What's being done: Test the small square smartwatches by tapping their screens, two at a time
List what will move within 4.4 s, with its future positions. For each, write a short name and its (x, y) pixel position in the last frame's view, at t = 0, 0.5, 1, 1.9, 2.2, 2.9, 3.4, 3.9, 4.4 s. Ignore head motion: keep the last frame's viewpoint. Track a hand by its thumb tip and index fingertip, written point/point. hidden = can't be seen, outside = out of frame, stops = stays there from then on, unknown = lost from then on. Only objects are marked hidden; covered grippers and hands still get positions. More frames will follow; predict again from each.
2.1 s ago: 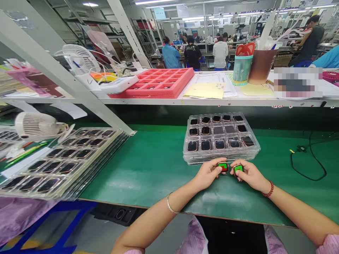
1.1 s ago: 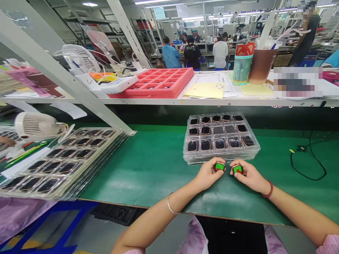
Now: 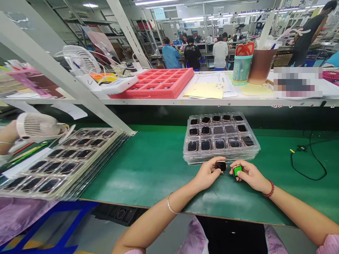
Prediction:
right hand: (236, 173)/(231, 167) (236, 175)/(229, 164) (235, 176)/(230, 160) (238, 173)/(233, 161) (235, 174)/(232, 164) (236, 174)/(232, 166) stops

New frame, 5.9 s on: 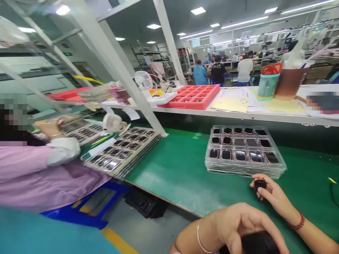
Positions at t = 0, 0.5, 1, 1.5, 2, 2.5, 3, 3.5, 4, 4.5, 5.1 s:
small square smartwatch: (257, 244) (243, 200) (236, 177) (236, 178) (207, 214) (230, 181) (238, 181) (238, 179) (240, 177) (241, 180) (241, 181)
small square smartwatch: (260, 185) (258, 182) outside (253, 177) (319, 215) (275, 193) (255, 183) stops
right hand: (257, 187)/(252, 177) (265, 179)/(254, 171) outside/(270, 244) (254, 181)/(247, 169) (303, 222)/(275, 182) unknown

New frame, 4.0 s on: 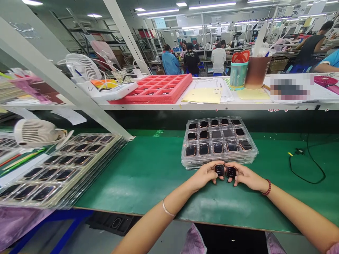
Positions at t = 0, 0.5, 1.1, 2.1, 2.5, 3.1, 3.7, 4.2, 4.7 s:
small square smartwatch: (219, 170) (220, 173) (221, 173) (221, 172) (219, 174) (215, 133) stops
small square smartwatch: (231, 172) (233, 173) (232, 174) (231, 174) (233, 175) (228, 131) stops
small square smartwatch: (190, 150) (190, 150) (190, 150) (190, 150) (190, 150) (190, 150) (190, 150) (220, 175) (218, 172)
small square smartwatch: (239, 132) (239, 132) (239, 132) (239, 132) (239, 132) (240, 131) (241, 131) (235, 171) (235, 172)
left hand: (221, 176)/(225, 164) (221, 175)/(226, 167) (222, 175)/(224, 168) (223, 175)/(225, 167) (223, 179)/(224, 170) (215, 128)/(216, 128) (196, 155)/(196, 153) (222, 179)/(225, 178) (222, 174)/(224, 169)
right hand: (233, 179)/(225, 166) (237, 174)/(227, 165) (234, 177)/(225, 168) (232, 176)/(225, 168) (232, 180)/(226, 170) (229, 128)/(226, 127) (240, 132)/(239, 131) (233, 175)/(230, 173) (232, 173)/(229, 170)

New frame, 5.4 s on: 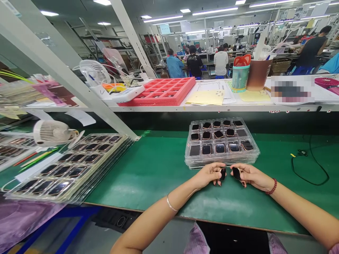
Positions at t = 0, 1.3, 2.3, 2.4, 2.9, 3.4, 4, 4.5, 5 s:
right hand: (239, 177)/(231, 167) (233, 173)/(229, 170) (232, 172)/(229, 170) (232, 172)/(229, 170) (234, 177)/(228, 169) (235, 178)/(228, 170) (235, 171)/(230, 171) stops

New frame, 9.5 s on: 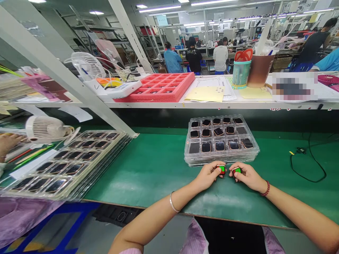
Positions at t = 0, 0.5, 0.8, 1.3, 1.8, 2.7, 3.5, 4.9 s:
left hand: (223, 168)/(226, 165) (224, 172)/(226, 163) (223, 172)/(226, 167) (221, 174)/(225, 167) (220, 173)/(225, 164) (221, 175)/(225, 165) (220, 179)/(226, 163) (223, 175)/(226, 165)
right hand: (233, 173)/(230, 172) (233, 174)/(230, 168) (234, 174)/(230, 169) (235, 174)/(229, 166) (236, 175)/(229, 166) (236, 177)/(228, 167) (239, 180)/(231, 160) (234, 178)/(230, 170)

